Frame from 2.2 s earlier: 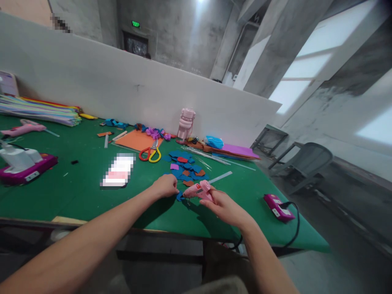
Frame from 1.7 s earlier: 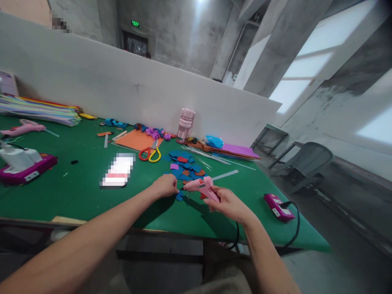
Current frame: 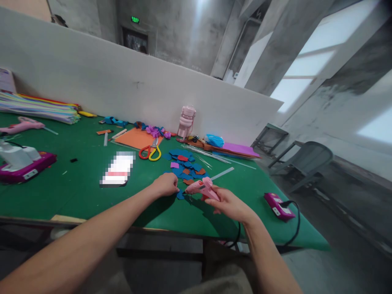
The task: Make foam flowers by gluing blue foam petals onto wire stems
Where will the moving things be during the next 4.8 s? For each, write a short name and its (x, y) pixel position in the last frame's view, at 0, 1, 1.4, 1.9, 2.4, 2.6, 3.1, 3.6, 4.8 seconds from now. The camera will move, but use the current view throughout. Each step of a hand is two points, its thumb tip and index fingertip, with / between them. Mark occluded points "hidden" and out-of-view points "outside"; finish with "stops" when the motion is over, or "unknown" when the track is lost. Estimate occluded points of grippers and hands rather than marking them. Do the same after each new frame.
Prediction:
pink hot glue gun: (203, 186) (203, 187) (202, 187) (202, 187) (201, 187) (211, 183) (232, 183) (228, 181) (236, 185)
left hand: (178, 191)/(174, 191) (178, 191)/(175, 191) (178, 191)/(175, 190) (178, 191)/(175, 191) (178, 191)/(175, 191) (178, 191)/(175, 191) (178, 189)/(174, 191) (178, 189)/(174, 190) (194, 168)/(191, 171)
right hand: (206, 200)/(202, 192) (205, 197)/(205, 201) (205, 196)/(203, 197) (204, 197)/(200, 195) (203, 196)/(201, 195) (213, 190)/(210, 185) (234, 185)/(236, 193) (226, 179)/(227, 181) (210, 172)/(205, 172)

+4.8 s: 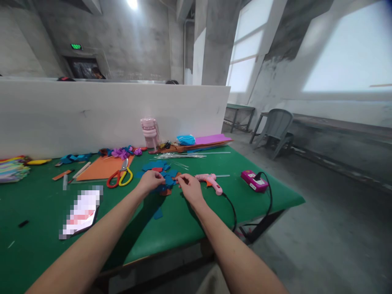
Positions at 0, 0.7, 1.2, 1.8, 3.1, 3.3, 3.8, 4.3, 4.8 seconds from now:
blue foam petal: hidden (168, 186) (159, 191) (160, 190) (166, 190) (168, 189) (168, 189) hidden hidden
blue foam petal: hidden hidden hidden hidden hidden hidden (157, 168) (163, 182) (156, 184)
left hand: (166, 180)/(164, 183) (166, 184)/(164, 186) (159, 185)/(158, 189) (160, 193)/(158, 194) (159, 187)/(164, 186) (159, 176)/(160, 177) (156, 170)/(155, 172) (161, 182)/(160, 185) (156, 181)/(155, 186)
right hand: (179, 178)/(176, 180) (176, 179)/(172, 180) (160, 189)/(159, 186) (161, 189)/(161, 190) (185, 175)/(183, 170) (183, 176)/(180, 171) (178, 177)/(175, 175) (167, 181)/(166, 180) (176, 177)/(174, 179)

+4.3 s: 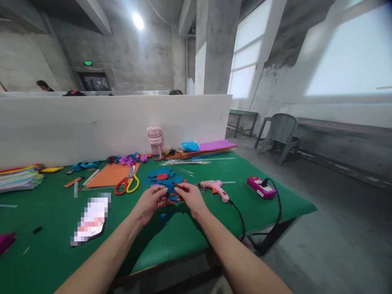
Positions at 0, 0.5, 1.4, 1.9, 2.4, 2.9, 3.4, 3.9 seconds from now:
right hand: (174, 188)/(173, 187) (182, 184)/(180, 186) (173, 191)/(173, 190) (176, 188)/(178, 187) (170, 193)/(170, 192) (170, 193)/(172, 194) (169, 198)/(172, 196) (169, 199)/(172, 198)

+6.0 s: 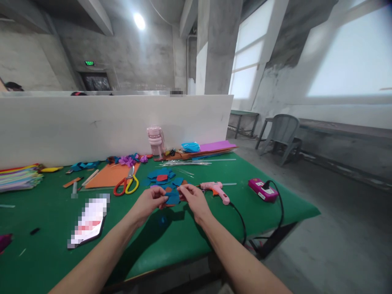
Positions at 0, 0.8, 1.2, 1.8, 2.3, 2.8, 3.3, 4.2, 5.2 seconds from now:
blue foam petal: (173, 196) (160, 194) hidden hidden hidden hidden hidden hidden hidden
blue foam petal: hidden hidden (174, 179) (169, 192) (164, 197) (161, 197) (152, 196) hidden hidden
left hand: (172, 199)/(166, 199) (159, 187)/(158, 189) (169, 183)/(172, 182) (165, 192)/(164, 191) (161, 195)/(161, 192) (159, 192)/(157, 196) (151, 195)/(150, 196) (162, 176)/(162, 175) (158, 169)/(158, 170)
right hand: (178, 188)/(176, 192) (173, 204)/(174, 208) (170, 207)/(171, 210) (168, 203)/(173, 188) (169, 198)/(170, 198) (167, 201)/(169, 200) (156, 227)/(157, 230) (159, 222)/(159, 225) (165, 221)/(165, 223)

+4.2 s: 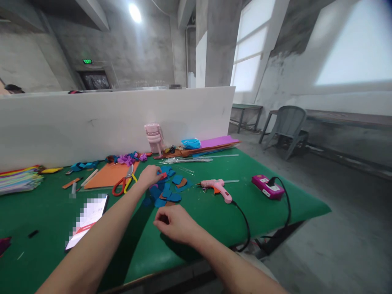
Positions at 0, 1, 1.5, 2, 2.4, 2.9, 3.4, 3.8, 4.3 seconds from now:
red foam petal: (162, 176) (153, 175) (153, 173) (154, 175) (149, 165) (163, 175) stops
left hand: (160, 174)/(161, 174) (156, 167)/(157, 168) (153, 159)/(154, 158) (149, 174)/(151, 173) (147, 168)/(149, 167) (154, 169)/(155, 169) (156, 165)/(158, 164) (155, 174)/(152, 175) (156, 190)/(152, 192)
right hand: (156, 223)/(157, 226) (162, 223)/(162, 225) (162, 225)/(162, 226) (162, 227)/(163, 228) (159, 229)/(161, 230) (160, 230)/(162, 230) (159, 231)/(161, 231) (158, 228)/(159, 228) (162, 201)/(163, 197)

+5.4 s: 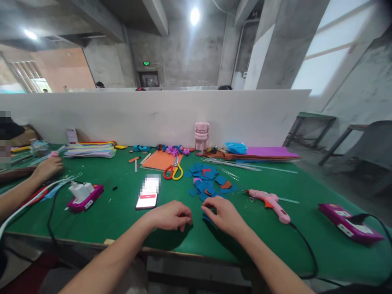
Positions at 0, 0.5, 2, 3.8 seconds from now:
left hand: (192, 222)/(192, 230) (179, 202)/(183, 202) (166, 201)/(170, 201) unknown
right hand: (203, 208)/(204, 211) (203, 205)/(205, 210) (206, 210)/(208, 216) (211, 207)/(211, 213)

